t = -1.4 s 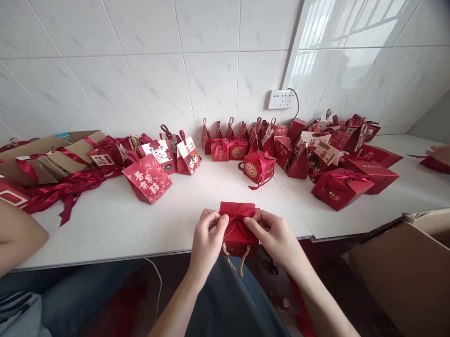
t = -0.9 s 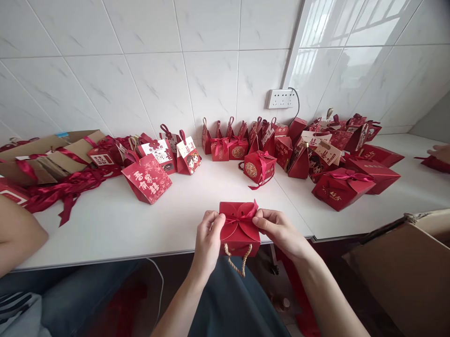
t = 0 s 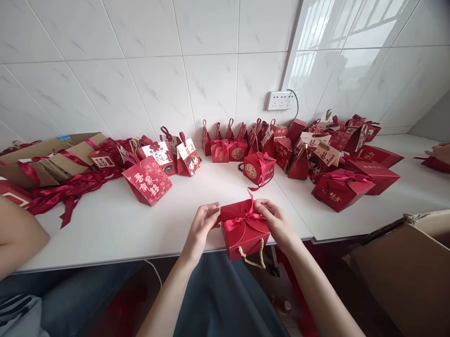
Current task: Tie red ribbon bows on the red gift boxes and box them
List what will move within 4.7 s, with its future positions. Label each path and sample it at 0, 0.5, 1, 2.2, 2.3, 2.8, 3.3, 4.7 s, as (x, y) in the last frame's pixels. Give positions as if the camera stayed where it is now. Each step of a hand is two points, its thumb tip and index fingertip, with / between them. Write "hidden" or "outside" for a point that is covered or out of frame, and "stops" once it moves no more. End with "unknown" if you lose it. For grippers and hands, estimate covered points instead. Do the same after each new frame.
red gift box with ribbon and gold rope handles: (244, 228) (245, 230) (247, 233) (246, 236) (245, 237) (245, 236) (249, 237) (248, 234)
left hand: (216, 214)/(218, 212) (220, 223)/(221, 222) (215, 210)/(214, 218) (231, 220)/(225, 225) (232, 222)/(227, 228) (233, 227)/(232, 225) (229, 230)/(225, 220) (231, 227)/(248, 214)
right hand: (255, 202)/(253, 207) (246, 200)/(246, 205) (241, 194)/(245, 201) (252, 221)/(249, 220) (246, 227)/(241, 223) (237, 223)/(230, 216) (228, 211)/(231, 216) (248, 192)/(254, 201)

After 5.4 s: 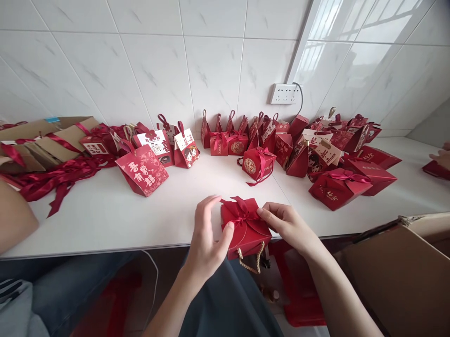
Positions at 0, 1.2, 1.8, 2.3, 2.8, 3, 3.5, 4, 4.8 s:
red gift box with ribbon and gold rope handles: (245, 227) (246, 226) (246, 217) (246, 213) (246, 211) (249, 209) (266, 211) (277, 213) (294, 232)
left hand: (228, 220)/(224, 204) (225, 219)/(216, 236) (214, 221)/(218, 216) (221, 202)/(220, 202) (240, 212)/(228, 223) (240, 222)/(226, 234) (224, 246)/(221, 253) (269, 235)/(268, 249) (306, 277)/(318, 289)
right hand: (256, 208)/(269, 225) (264, 207)/(271, 222) (260, 236)/(281, 209) (262, 239)/(277, 201) (251, 227)/(256, 179) (253, 228)/(267, 180) (268, 234)/(301, 178) (273, 238)/(314, 183) (286, 250)/(361, 210)

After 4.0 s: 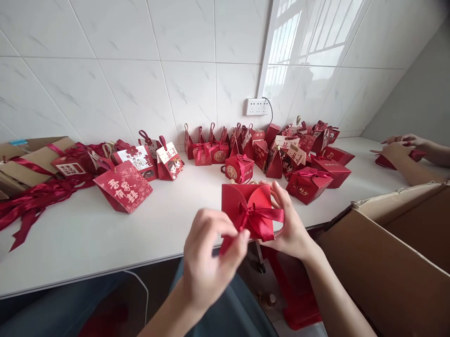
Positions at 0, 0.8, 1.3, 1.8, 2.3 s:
red gift box with ribbon and gold rope handles: (247, 212) (261, 225) (270, 230) (286, 225) outside
left hand: (240, 231)/(238, 242) (270, 262)/(277, 268) (284, 272)/(294, 278) (241, 209)/(237, 218) (297, 230)/(301, 229)
right hand: (250, 236)/(274, 182) (261, 245)/(303, 199) (270, 246)/(319, 205) (290, 245)/(334, 200) outside

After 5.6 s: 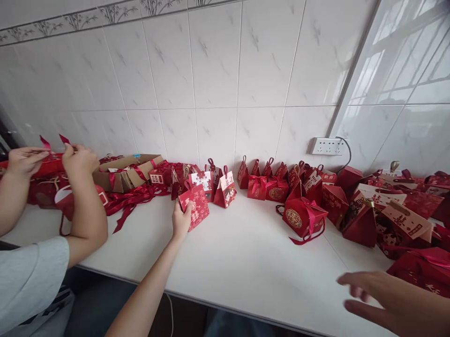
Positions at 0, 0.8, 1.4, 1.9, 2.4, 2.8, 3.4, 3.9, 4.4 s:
red floral gift box with gold characters: (195, 207) (206, 190) stops
red gift box with ribbon, gold emblem and red cord handles: (424, 271) (432, 273) (411, 277) (254, 213) (264, 211) (261, 211) (257, 214) (257, 218) (256, 228)
left hand: (191, 202)/(186, 198) (210, 197)/(192, 190) (258, 225)/(263, 216) (237, 198)/(248, 200) (253, 215)/(251, 197) (241, 198)/(247, 197) (247, 203)/(247, 209) (246, 206)/(244, 213) (236, 200)/(233, 208)

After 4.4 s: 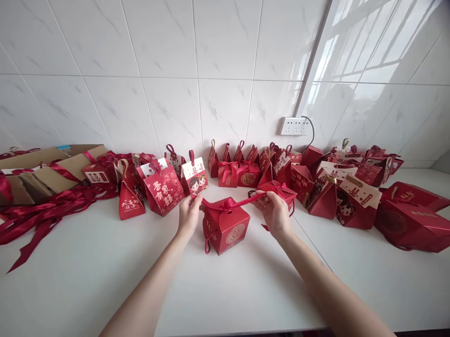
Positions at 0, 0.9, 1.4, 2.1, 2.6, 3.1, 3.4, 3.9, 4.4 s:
red gift box with ribbon, gold emblem and red cord handles: (226, 226) (225, 226) (230, 228) (233, 229) (234, 230) (235, 231) (235, 232) (235, 233) (231, 233)
left hand: (201, 196)/(198, 206) (197, 190)/(194, 185) (215, 203)/(218, 208) (228, 213)/(229, 219) (230, 212)/(231, 215) (230, 218)/(228, 219) (233, 214)/(233, 216) (226, 219)/(224, 220) (227, 218)/(221, 218)
right hand: (267, 191)/(268, 203) (258, 194)/(257, 210) (242, 206)/(241, 211) (237, 214)/(239, 219) (239, 211)/(239, 216) (238, 215)/(239, 218) (236, 215)/(237, 218) (238, 218)/(246, 219) (234, 221)/(243, 222)

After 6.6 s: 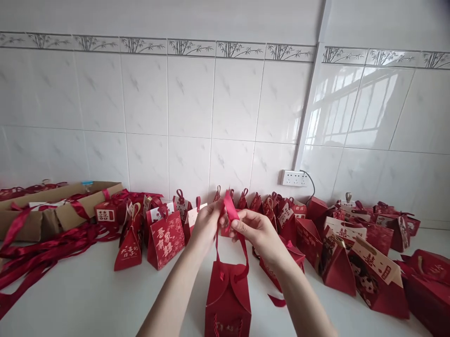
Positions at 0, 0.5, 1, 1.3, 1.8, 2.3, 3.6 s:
red gift box with ribbon, gold emblem and red cord handles: (229, 301) (230, 297) (228, 296) (229, 299) (236, 302) (236, 314) (226, 313)
left hand: (225, 197)/(222, 220) (227, 196)/(224, 214) (243, 203)/(240, 225) (243, 208)/(245, 227) (244, 215)/(238, 233) (246, 216)/(242, 224) (237, 205)/(243, 215)
right hand: (231, 222)/(230, 227) (248, 218)/(246, 225) (242, 225)/(240, 216) (246, 219)/(247, 227) (255, 212)/(256, 204) (251, 235)/(253, 223) (243, 242)/(240, 253)

